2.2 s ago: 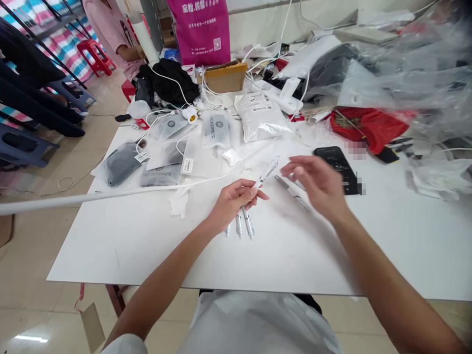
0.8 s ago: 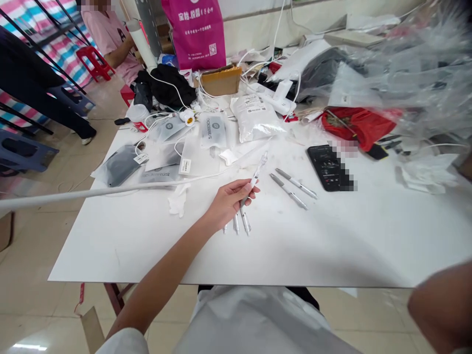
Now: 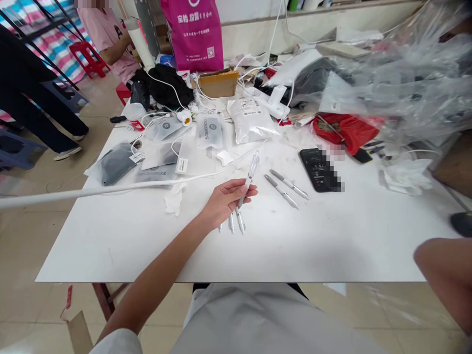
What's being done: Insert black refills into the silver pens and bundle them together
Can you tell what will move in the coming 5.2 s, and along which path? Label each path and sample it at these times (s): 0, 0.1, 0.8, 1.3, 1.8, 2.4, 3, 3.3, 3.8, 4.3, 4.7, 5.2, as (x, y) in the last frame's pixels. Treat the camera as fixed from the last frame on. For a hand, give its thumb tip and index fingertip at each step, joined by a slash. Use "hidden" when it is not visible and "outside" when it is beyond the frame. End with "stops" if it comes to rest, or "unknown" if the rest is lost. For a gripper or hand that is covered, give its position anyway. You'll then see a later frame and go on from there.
silver pen with grey grip: (248, 182) (248, 182) (251, 180) (256, 181) (256, 182) (255, 184) (255, 186) (256, 185) (260, 184) (257, 182) (254, 187) (252, 185)
left hand: (250, 187)/(250, 183) (250, 187)/(249, 183) (253, 191)/(248, 184) (254, 192)/(253, 186) (254, 189)/(257, 194) (255, 190)/(251, 203) (255, 189)/(245, 207) (255, 189)/(252, 203) (256, 190)/(259, 198) (252, 186)/(253, 198) stops

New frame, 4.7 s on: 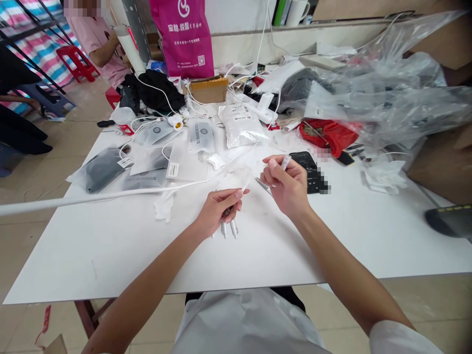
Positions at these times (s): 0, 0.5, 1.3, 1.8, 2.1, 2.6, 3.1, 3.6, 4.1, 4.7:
silver pen with grey grip: (243, 191) (242, 189) (237, 186) (247, 187) (247, 187) (238, 198) (236, 193) (240, 186) (242, 180) (234, 184)
left hand: (243, 191)/(244, 203) (241, 190)/(242, 203) (237, 185)/(241, 191) (244, 191)/(247, 197) (244, 191)/(247, 199) (244, 192)/(246, 196) (243, 197)/(244, 195) (243, 193)/(244, 193) (239, 190)/(240, 189) (233, 188)/(231, 184)
right hand: (268, 162)/(264, 165) (243, 184)/(240, 185) (268, 159)/(254, 159) (270, 161)/(263, 171) (262, 166)/(256, 176) (239, 183)/(230, 187) (238, 183)/(231, 185) (247, 174)/(242, 177) (256, 167)/(253, 171) (245, 175)/(246, 176)

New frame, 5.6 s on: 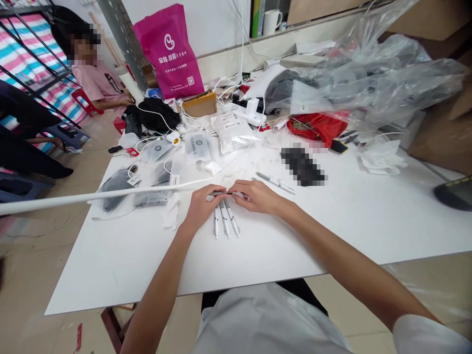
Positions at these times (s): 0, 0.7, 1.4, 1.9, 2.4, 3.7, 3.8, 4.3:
silver pen with grey grip: (226, 193) (226, 186) (223, 190) (222, 187) (221, 185) (228, 189) (227, 189) (233, 192)
left hand: (229, 194)/(228, 192) (219, 188)/(221, 184) (221, 189)/(210, 178) (214, 182)/(215, 178) (212, 180)/(211, 177) (231, 191)/(227, 189) (230, 190)/(227, 188) (233, 193)/(232, 191)
right hand: (233, 196)/(227, 196) (237, 186)/(236, 187) (230, 195)/(229, 196) (230, 194)/(229, 196) (232, 192)/(231, 194) (229, 192)/(231, 192) (229, 193)/(231, 191) (236, 198)/(237, 195)

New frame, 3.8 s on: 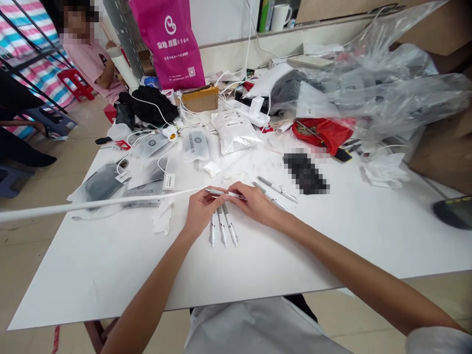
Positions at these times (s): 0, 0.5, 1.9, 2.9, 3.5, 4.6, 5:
silver pen with grey grip: (226, 194) (232, 196) (228, 200) (229, 198) (268, 184) (246, 193) (224, 213)
left hand: (230, 196)/(226, 193) (233, 199)/(232, 197) (229, 199)/(223, 181) (225, 195)/(221, 190) (233, 198)/(235, 196) (235, 200)/(234, 195) (221, 190)/(221, 183)
right hand: (228, 199)/(230, 196) (236, 204)/(236, 201) (231, 204)/(231, 208) (236, 197)/(235, 205) (283, 155)/(278, 180) (268, 175)/(257, 192) (229, 245)/(219, 218)

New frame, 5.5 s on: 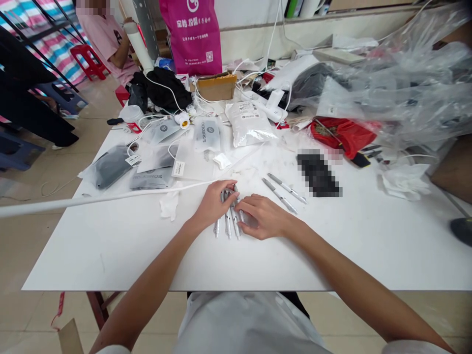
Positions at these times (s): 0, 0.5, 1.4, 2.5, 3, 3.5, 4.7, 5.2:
silver pen with grey grip: (280, 196) (280, 196) (279, 174) (242, 198) (245, 196) (246, 197) (245, 186) (244, 193)
left hand: (239, 194)/(240, 183) (237, 194)/(239, 187) (232, 196)/(239, 188) (241, 194)/(242, 194) (244, 197)/(236, 204) (242, 197)/(245, 198) (236, 190)/(241, 187) (240, 195)/(244, 195)
right hand: (239, 224)/(237, 215) (234, 232)/(234, 215) (276, 177)/(278, 178) (247, 201)/(249, 200) (251, 198)/(249, 197) (249, 199)/(248, 199) (260, 188)/(255, 187) (252, 194)/(249, 192)

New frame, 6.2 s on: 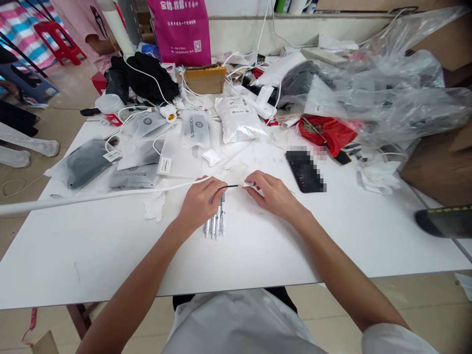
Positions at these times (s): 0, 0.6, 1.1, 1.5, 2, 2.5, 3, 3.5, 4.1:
silver pen with grey grip: (233, 186) (234, 186) (239, 192) (239, 193) (241, 194) (239, 192) (242, 194) (241, 190) (243, 188)
left hand: (225, 189)/(229, 190) (228, 190)/(231, 188) (243, 200)/(239, 196) (243, 200)/(239, 194) (245, 202)/(239, 195) (246, 202)/(241, 195) (246, 204)/(239, 195) (244, 199)/(242, 194) (242, 198)/(237, 196)
right hand: (246, 188)/(245, 186) (245, 190)/(246, 181) (254, 178)/(258, 173) (251, 180)/(257, 174) (244, 189)/(247, 179) (244, 196)/(243, 174) (244, 195)/(247, 184) (247, 188)/(251, 178) (249, 184)/(256, 177)

